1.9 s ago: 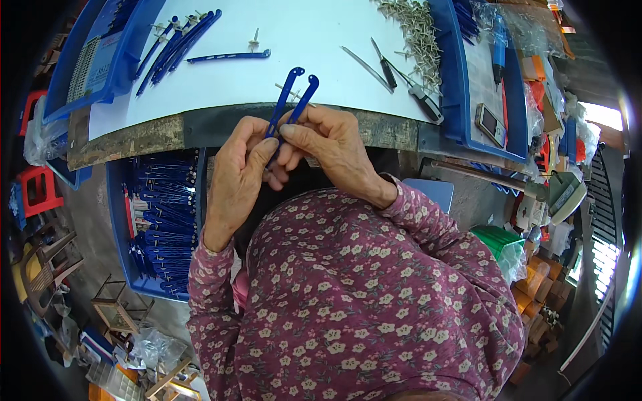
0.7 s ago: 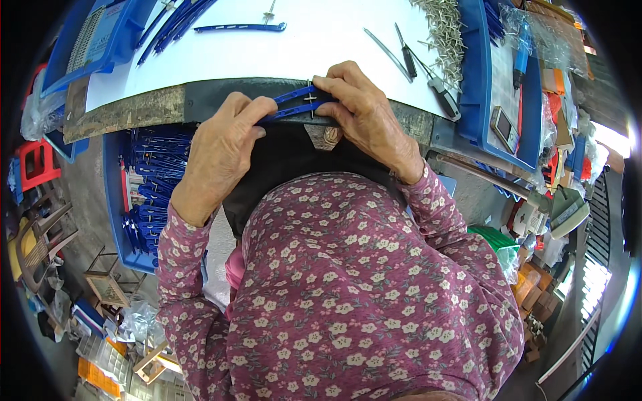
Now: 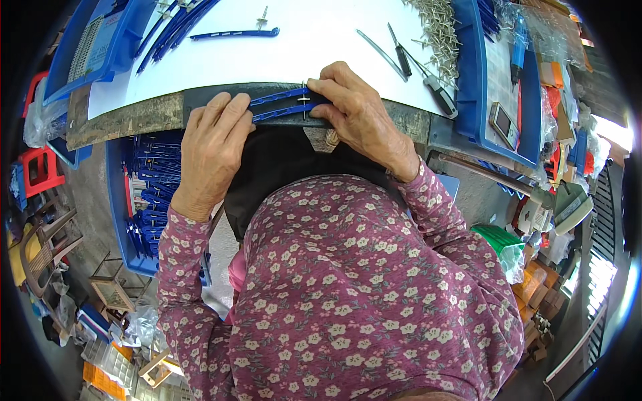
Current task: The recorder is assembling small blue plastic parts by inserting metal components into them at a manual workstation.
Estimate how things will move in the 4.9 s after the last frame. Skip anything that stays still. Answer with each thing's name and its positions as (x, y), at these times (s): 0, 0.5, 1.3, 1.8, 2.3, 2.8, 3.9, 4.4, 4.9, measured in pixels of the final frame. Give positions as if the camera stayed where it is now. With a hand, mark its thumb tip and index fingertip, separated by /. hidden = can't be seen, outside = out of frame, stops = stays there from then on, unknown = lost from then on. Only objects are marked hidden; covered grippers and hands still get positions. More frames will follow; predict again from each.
blue two-legged plastic compass with metal cross pin: (279, 105) (278, 104) (285, 104) (192, 122) (275, 108) (279, 104) (258, 108) stops
left hand: (245, 127)/(245, 112) (239, 125)/(243, 108) (252, 118)/(254, 107) (167, 140)/(168, 129) (234, 120)/(239, 108) (237, 116)/(242, 103) (231, 118)/(232, 109) (228, 118)/(227, 110) (235, 122)/(237, 96)
right hand: (318, 110)/(309, 83) (318, 110)/(311, 83) (328, 116)/(321, 88) (231, 120)/(230, 109) (311, 116)/(308, 96) (316, 114)/(314, 96) (308, 112)/(302, 99) (305, 113)/(302, 101) (301, 116)/(302, 104)

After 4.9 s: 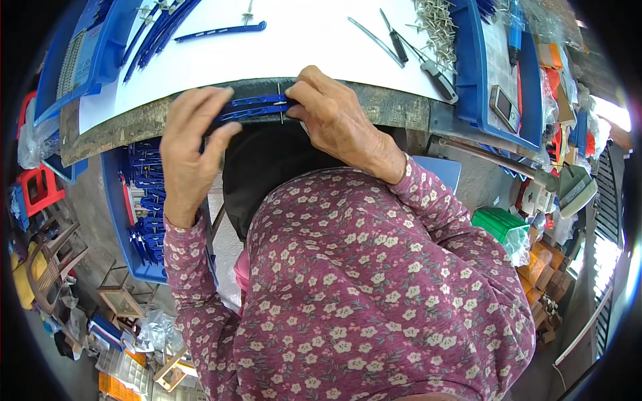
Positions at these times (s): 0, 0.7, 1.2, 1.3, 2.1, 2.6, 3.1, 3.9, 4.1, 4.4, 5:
blue two-legged plastic compass with metal cross pin: (251, 107) (250, 106) (222, 103) (221, 104) (241, 135) (264, 95) (286, 76) (291, 71) (300, 64) (304, 44) (302, 43)
left hand: (225, 123)/(225, 96) (227, 112)/(235, 90) (201, 109)/(208, 90) (201, 111)/(206, 90) (242, 154)/(239, 149) (272, 112)/(274, 107) (297, 89)/(295, 88) (299, 78)/(297, 79) (310, 74)/(306, 73) (317, 61)/(311, 56) (316, 57)/(310, 54)
right hand: (294, 111)/(293, 99) (289, 119)/(285, 100) (258, 115)/(260, 102) (258, 115)/(259, 101) (263, 111)/(254, 90) (289, 59)/(271, 61) (312, 41)/(295, 46) (302, 30)/(295, 41) (311, 23)/(304, 34) (320, 12)/(311, 18) (299, 33)/(299, 14)

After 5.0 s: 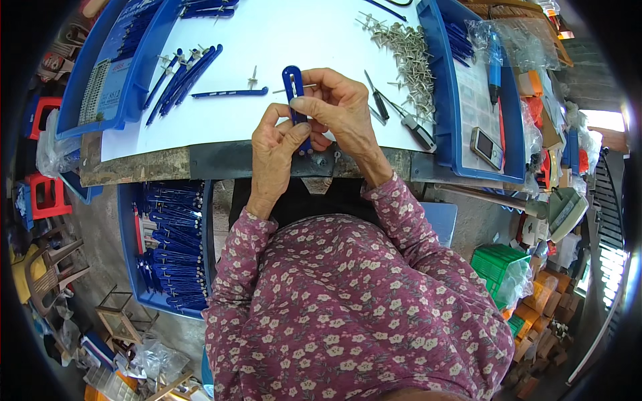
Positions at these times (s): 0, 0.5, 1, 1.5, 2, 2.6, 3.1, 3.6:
blue two-legged plastic compass with metal cross pin: (298, 110) (299, 116) (300, 117) (298, 116) (298, 118) (299, 123) (293, 115) (264, 103)
left hand: (309, 123)/(305, 119) (306, 121)/(306, 121) (308, 124)/(307, 124) (304, 123)/(305, 122) (305, 125)/(306, 123) (306, 123)/(305, 124) (299, 124)/(298, 122) (271, 110)/(271, 111)
right hand: (296, 102)/(296, 84) (297, 92)/(293, 96) (294, 90)/(299, 103) (303, 78)/(305, 105) (295, 95)/(296, 101) (300, 76)/(307, 110) (307, 80)/(304, 104) (307, 82)/(298, 97)

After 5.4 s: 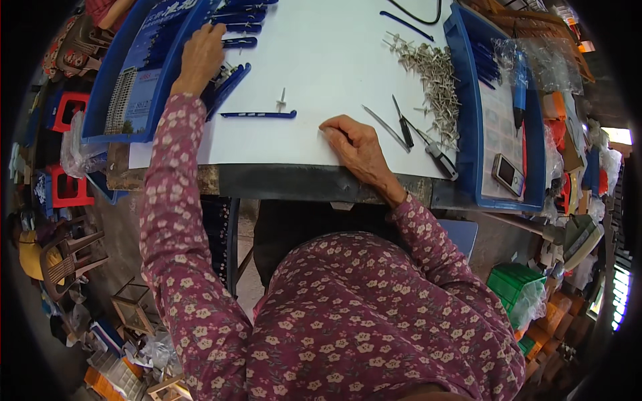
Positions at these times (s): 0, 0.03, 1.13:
blue two-legged plastic compass with metal cross pin: (233, 43) (234, 42) (268, 39)
single blue plastic leg with metal thumbwheel pin: (259, 114) (259, 114) (316, 124)
left hand: (216, 45)/(222, 34) (218, 46)/(224, 34) (313, 133)/(317, 123)
right hand: (330, 133)/(325, 130) (330, 131)/(325, 128) (386, 167)/(379, 164)

